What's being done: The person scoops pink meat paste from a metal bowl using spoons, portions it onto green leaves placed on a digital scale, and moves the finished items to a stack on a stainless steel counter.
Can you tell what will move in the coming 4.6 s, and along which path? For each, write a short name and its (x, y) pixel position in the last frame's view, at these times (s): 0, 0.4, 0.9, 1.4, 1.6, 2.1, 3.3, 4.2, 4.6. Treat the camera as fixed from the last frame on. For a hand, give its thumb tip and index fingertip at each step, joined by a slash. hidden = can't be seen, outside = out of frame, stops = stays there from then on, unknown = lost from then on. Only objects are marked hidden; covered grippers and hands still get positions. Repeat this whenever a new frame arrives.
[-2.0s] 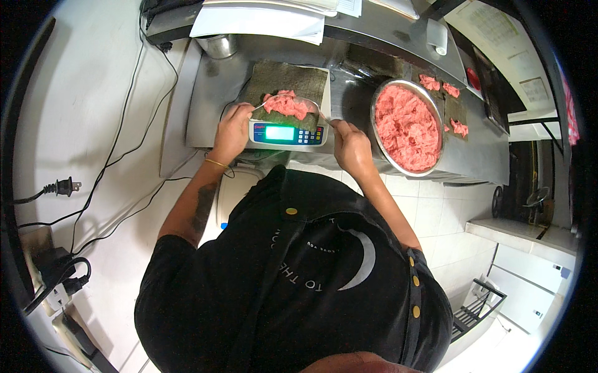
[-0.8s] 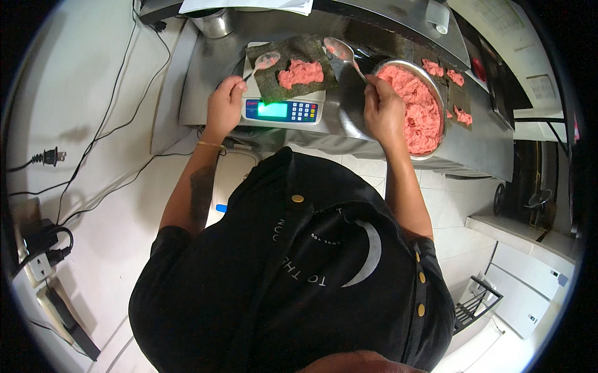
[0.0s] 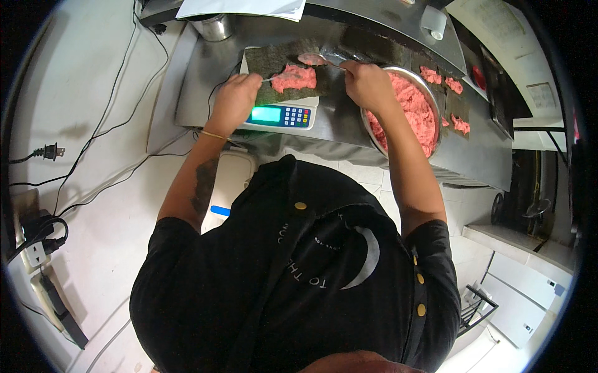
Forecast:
small metal spoon: (269, 79) (274, 85) (271, 86) (256, 88) (250, 83) (258, 80) (262, 48) (369, 84) (391, 107)
large metal spoon: (327, 62) (310, 65) (311, 73) (308, 71) (305, 72) (304, 75) (318, 59) (401, 101) (416, 141)
left hand: (256, 84)/(257, 81) (259, 94)/(261, 89) (259, 93)/(261, 89) (235, 100)/(239, 93) (232, 97)/(235, 87) (240, 90)/(245, 82) (243, 60)/(243, 54) (347, 91)/(355, 81) (376, 115)/(382, 110)
right hand: (349, 75)/(344, 68) (333, 62)/(325, 61) (336, 80)/(328, 72) (333, 77)/(326, 71) (329, 77)/(324, 72) (323, 82)/(321, 77) (344, 72)/(337, 68) (412, 125)/(408, 117) (425, 166)/(423, 156)

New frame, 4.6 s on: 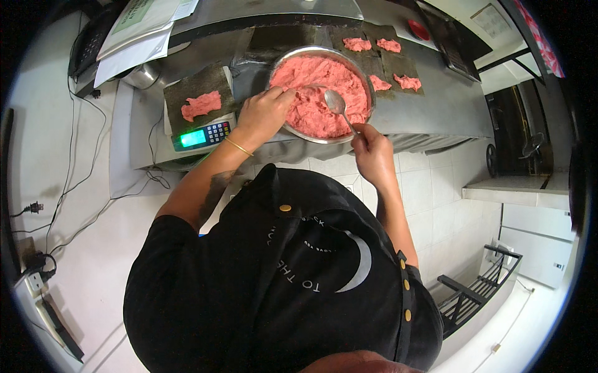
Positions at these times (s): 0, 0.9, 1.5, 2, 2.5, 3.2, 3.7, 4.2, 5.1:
small metal spoon: (301, 89) (285, 106) (280, 111) stops
large metal spoon: (343, 113) (358, 104) (363, 111) stops
dark green seaweed sheet for meat paste: (198, 99) (198, 99) (196, 100) (179, 124) (193, 138) (449, 124) (439, 84) (426, 68) (422, 69)
left hand: (285, 103)/(290, 96) (272, 127)/(277, 113) (208, 161)/(212, 157) (165, 145)/(185, 130) (153, 152)/(176, 125) (436, 98)/(446, 106) (427, 67)/(431, 82) (423, 50)/(414, 55) (329, 56)/(322, 40)
right hand: (358, 135)/(356, 126) (380, 125)/(372, 113) (208, 140)/(203, 134) (177, 157)/(176, 147) (268, 192)/(273, 168) (392, 248)/(392, 251) (394, 257)/(391, 261) (424, 230)/(422, 233) (399, 239)/(397, 241)

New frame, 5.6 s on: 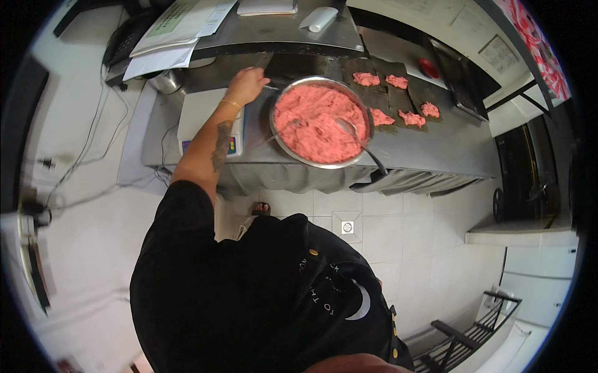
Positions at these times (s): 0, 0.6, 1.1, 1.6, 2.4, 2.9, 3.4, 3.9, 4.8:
small metal spoon: (280, 131) (280, 131) (280, 131) (280, 131) (275, 126) (280, 121) (280, 120) (277, 127) (288, 112)
large metal spoon: (359, 142) (359, 142) (359, 142) (359, 144) (366, 116) (343, 124) (326, 126) (336, 126) (324, 129)
dark green seaweed sheet for meat paste: hidden hidden (234, 90) (218, 113) stops
left hand: (270, 87)/(261, 86) (286, 90)/(295, 85) (226, 105)/(231, 101) (222, 142)/(219, 129) (269, 146)/(272, 151) (277, 142)/(281, 147) (277, 142)/(281, 146) (267, 146)/(270, 146) (266, 113)/(269, 108)
right hand: (365, 285)/(367, 285) (327, 303)/(328, 305) (339, 266)/(343, 267) (393, 176)/(403, 174) (381, 143)/(379, 138) (355, 143)/(356, 140) (341, 139)/(337, 134) (352, 139)/(344, 133) (348, 142)/(343, 135)

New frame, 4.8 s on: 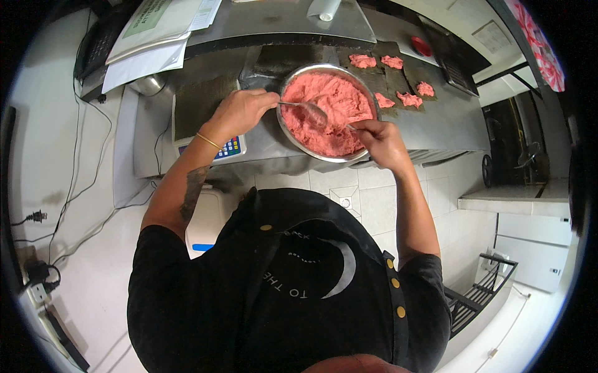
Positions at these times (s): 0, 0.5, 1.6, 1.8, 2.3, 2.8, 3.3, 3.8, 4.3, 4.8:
small metal spoon: (299, 105) (185, 95) (181, 122) (176, 116) (176, 125) (167, 108) (163, 110) (210, 111) (275, 113) (292, 106)
large metal spoon: (346, 128) (263, 96) (218, 103) (224, 109) (230, 116) (240, 100) (247, 91) (327, 104) (329, 112) (339, 114)
left hand: (272, 106)/(274, 100) (171, 111)/(172, 108) (168, 132)/(171, 129) (163, 131)/(166, 127) (162, 137)/(164, 135) (158, 126)/(159, 122) (154, 127)/(154, 121) (195, 124)/(200, 114) (253, 117)/(261, 111) (270, 109)/(280, 103)
right hand: (361, 133)/(354, 125) (289, 103)/(275, 94) (252, 110)/(235, 102) (259, 118)/(240, 108) (264, 132)/(245, 117) (271, 121)/(260, 110) (277, 113)/(270, 104) (359, 126)/(355, 115) (351, 120)/(345, 115) (364, 125)/(356, 117)

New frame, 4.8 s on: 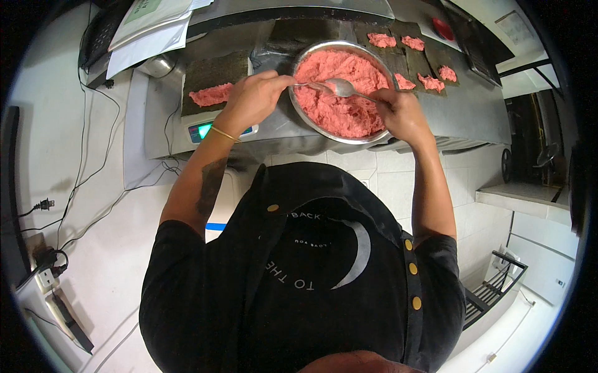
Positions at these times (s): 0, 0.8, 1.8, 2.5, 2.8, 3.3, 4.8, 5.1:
small metal spoon: (305, 84) (235, 50) (200, 92) (204, 92) (202, 79) (195, 73) (201, 97) (204, 97)
large metal spoon: (355, 92) (298, 62) (227, 83) (235, 83) (239, 77) (241, 68) (240, 87) (237, 81)
left hand: (281, 87)/(292, 81) (209, 68)/(217, 57) (184, 109)/(194, 94) (187, 106)/(198, 94) (181, 93)/(189, 82) (174, 91)/(181, 78) (186, 113)/(192, 101) (191, 114)/(195, 103)
right hand: (382, 105)/(374, 97) (327, 72)/(320, 66) (248, 86)/(244, 80) (257, 84)/(252, 81) (260, 80)/(256, 77) (268, 73)/(263, 68) (259, 101)/(257, 91) (257, 96)/(255, 86)

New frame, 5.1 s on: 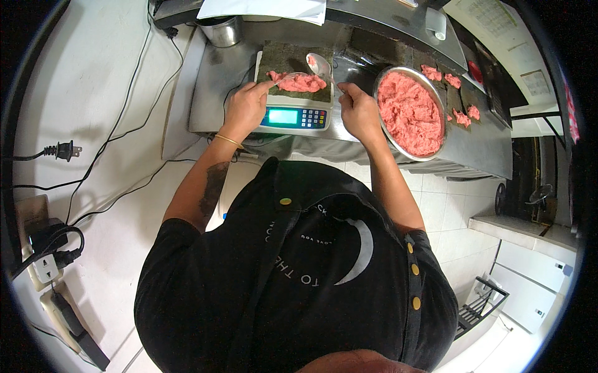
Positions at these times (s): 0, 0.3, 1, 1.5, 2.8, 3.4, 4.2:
small metal spoon: (282, 80) (273, 81) (276, 78) (285, 65) (393, 118) (389, 123) (389, 123)
large metal spoon: (329, 76) (330, 79) (352, 83) (395, 97) (434, 133) (439, 142) (439, 142)
dark green seaweed sheet for meat paste: (295, 73) (295, 73) (295, 73) (295, 73) (295, 73) (288, 73) (242, 118)
left hand: (264, 93)/(271, 83) (257, 93)/(262, 84) (252, 91)/(261, 79) (267, 81)/(269, 71) (377, 130)/(380, 124) (251, 135)/(256, 128) (232, 127)/(250, 118)
right hand: (344, 96)/(342, 86) (348, 98)/(345, 87) (368, 105)/(364, 95) (407, 123)/(404, 113) (443, 149)/(441, 140) (268, 114)/(265, 97) (242, 156)/(238, 144)

